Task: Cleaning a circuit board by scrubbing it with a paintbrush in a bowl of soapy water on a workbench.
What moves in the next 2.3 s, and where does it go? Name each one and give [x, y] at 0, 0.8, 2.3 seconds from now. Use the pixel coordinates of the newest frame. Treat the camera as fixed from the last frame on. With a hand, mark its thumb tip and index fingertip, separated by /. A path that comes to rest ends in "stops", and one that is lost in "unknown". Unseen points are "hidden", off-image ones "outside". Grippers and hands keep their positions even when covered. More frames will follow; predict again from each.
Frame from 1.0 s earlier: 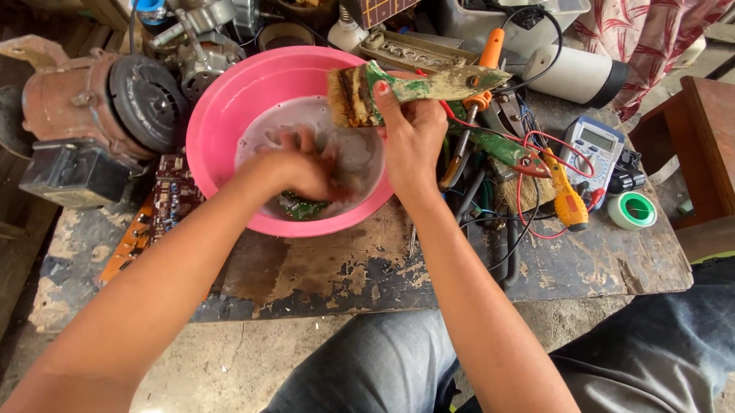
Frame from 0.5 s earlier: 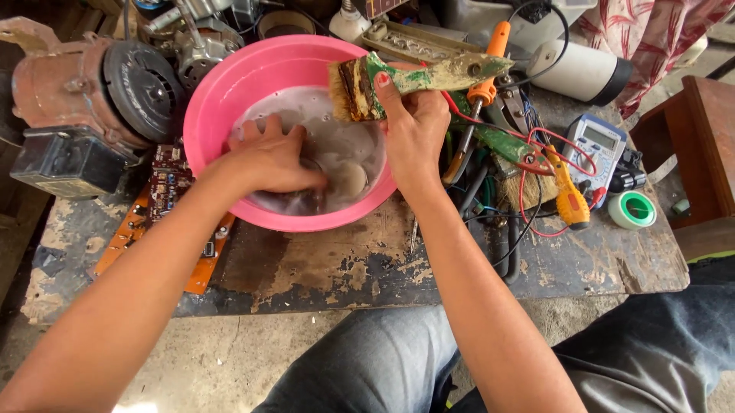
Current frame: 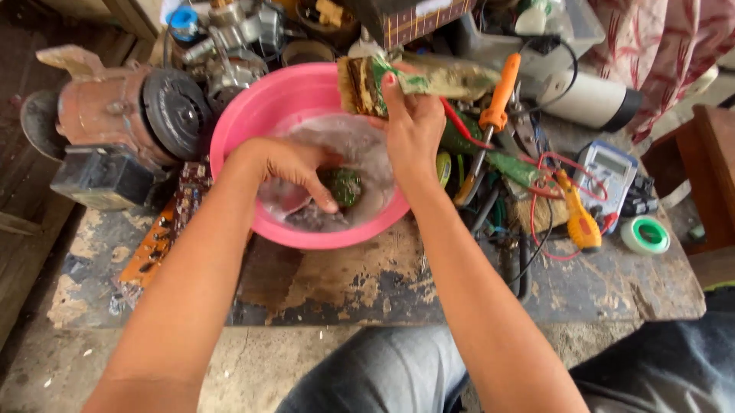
green-handled paintbrush: [411, 85] [402, 95] [385, 107]
small green circuit board: [341, 186] [309, 117] [301, 126]
left hand: [338, 213]/[345, 160] [322, 126]/[332, 115] [317, 108]/[320, 104]
right hand: [387, 73]/[394, 118] [361, 98]/[366, 81] [347, 122]/[349, 122]

